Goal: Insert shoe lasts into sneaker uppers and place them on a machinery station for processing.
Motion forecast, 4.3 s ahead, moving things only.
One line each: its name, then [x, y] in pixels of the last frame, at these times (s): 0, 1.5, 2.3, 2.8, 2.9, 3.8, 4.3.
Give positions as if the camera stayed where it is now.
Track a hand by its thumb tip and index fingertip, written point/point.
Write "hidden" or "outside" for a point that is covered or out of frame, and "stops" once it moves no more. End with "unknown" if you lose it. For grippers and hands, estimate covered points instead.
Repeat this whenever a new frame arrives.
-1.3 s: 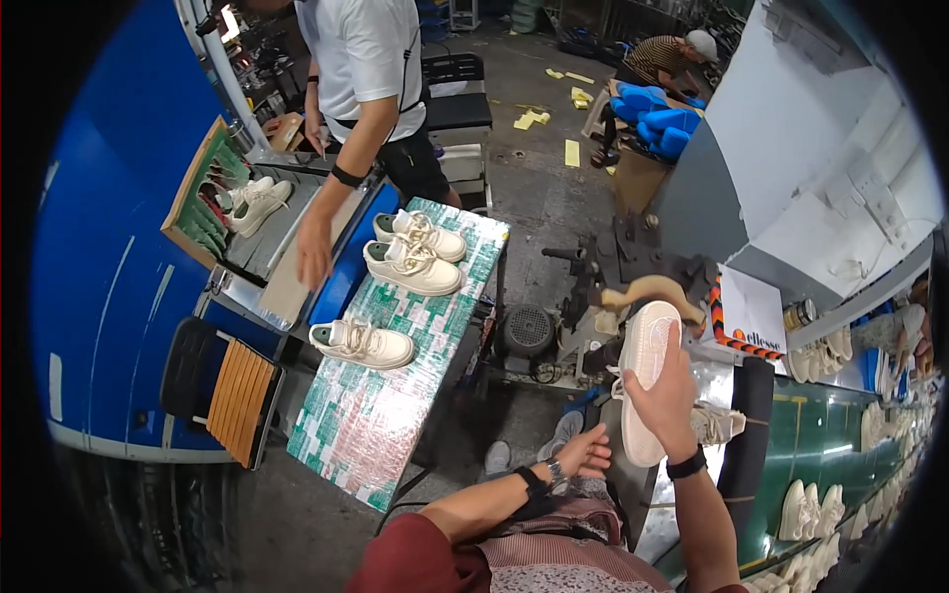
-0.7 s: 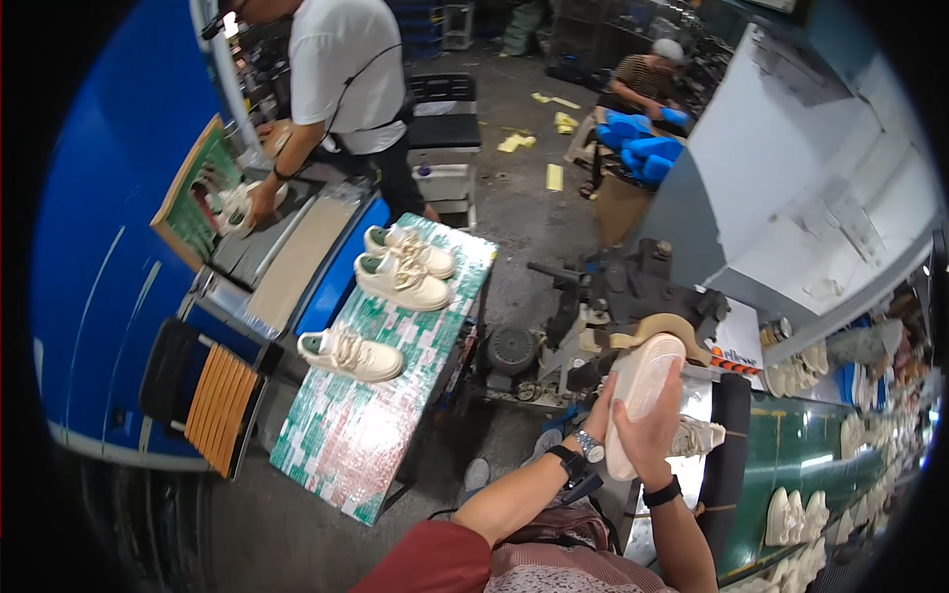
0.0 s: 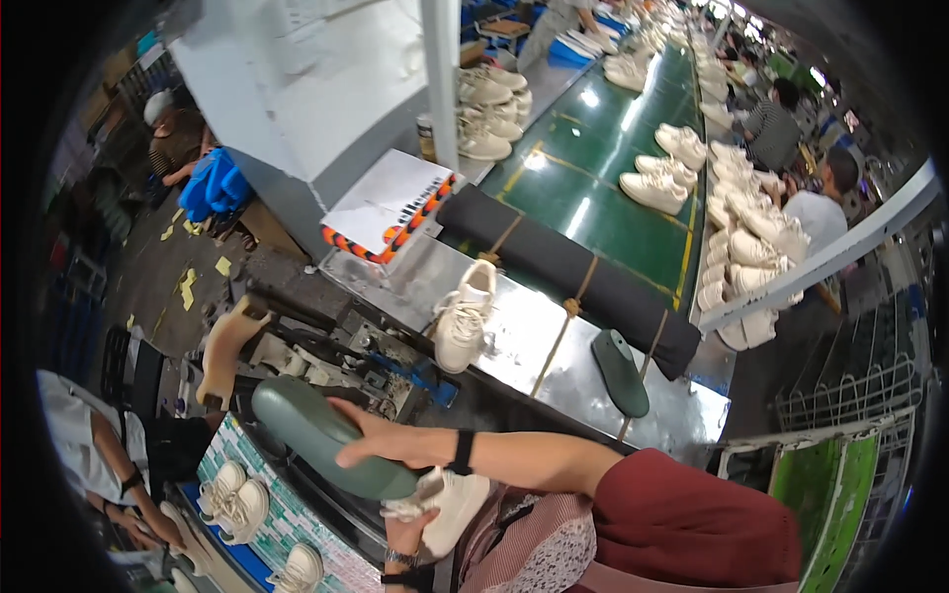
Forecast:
cream lace-up sneaker: [449, 507] [650, 222] stops
green plastic shoe last: [329, 437] [600, 403] [623, 538] [594, 572] [602, 569] hidden hidden
green plastic shoe last: [620, 372] [620, 372] [635, 516] [617, 555] [624, 552] hidden hidden
left hand: [437, 511]/[417, 491] [585, 343]/[587, 328] [624, 508]/[623, 496] [612, 547]/[618, 541] [620, 543]/[625, 539] [675, 514]/[677, 506] [570, 549]/[570, 544]
right hand: [341, 465]/[326, 405] [579, 408]/[591, 430] [616, 539]/[597, 536] [593, 564]/[576, 572] [598, 560]/[584, 570] [655, 554]/[647, 565] [540, 572]/[532, 572]

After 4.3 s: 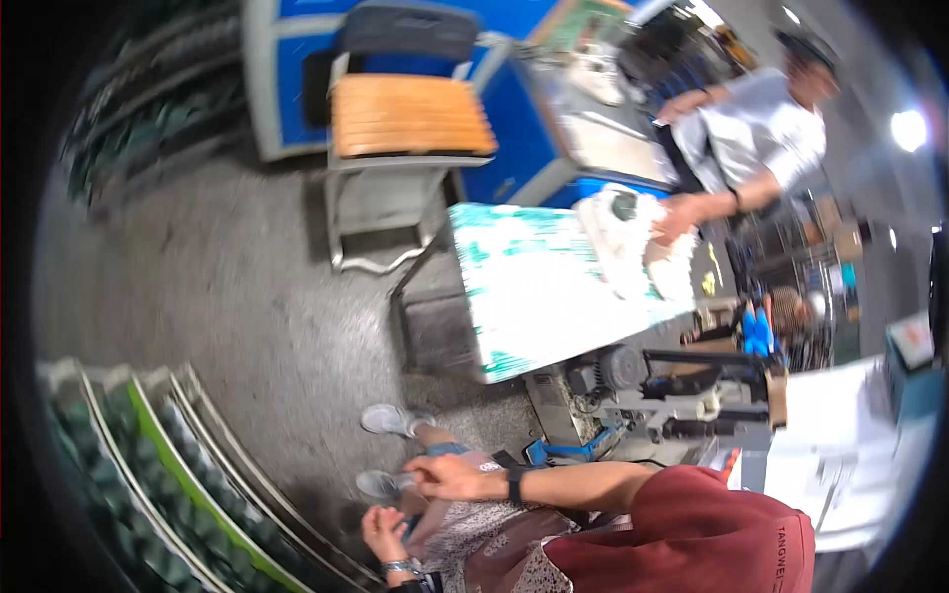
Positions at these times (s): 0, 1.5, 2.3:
cream sneaker with last inside: [611, 245] [562, 293] [715, 500]
cream sneaker with last inside: [638, 230] [730, 439] [697, 570]
left hand: [380, 510]/[375, 507] [551, 268]/[539, 256] [721, 478]/[720, 469]
right hand: [420, 489]/[408, 469] [690, 454]/[695, 457] [707, 512]/[693, 486]

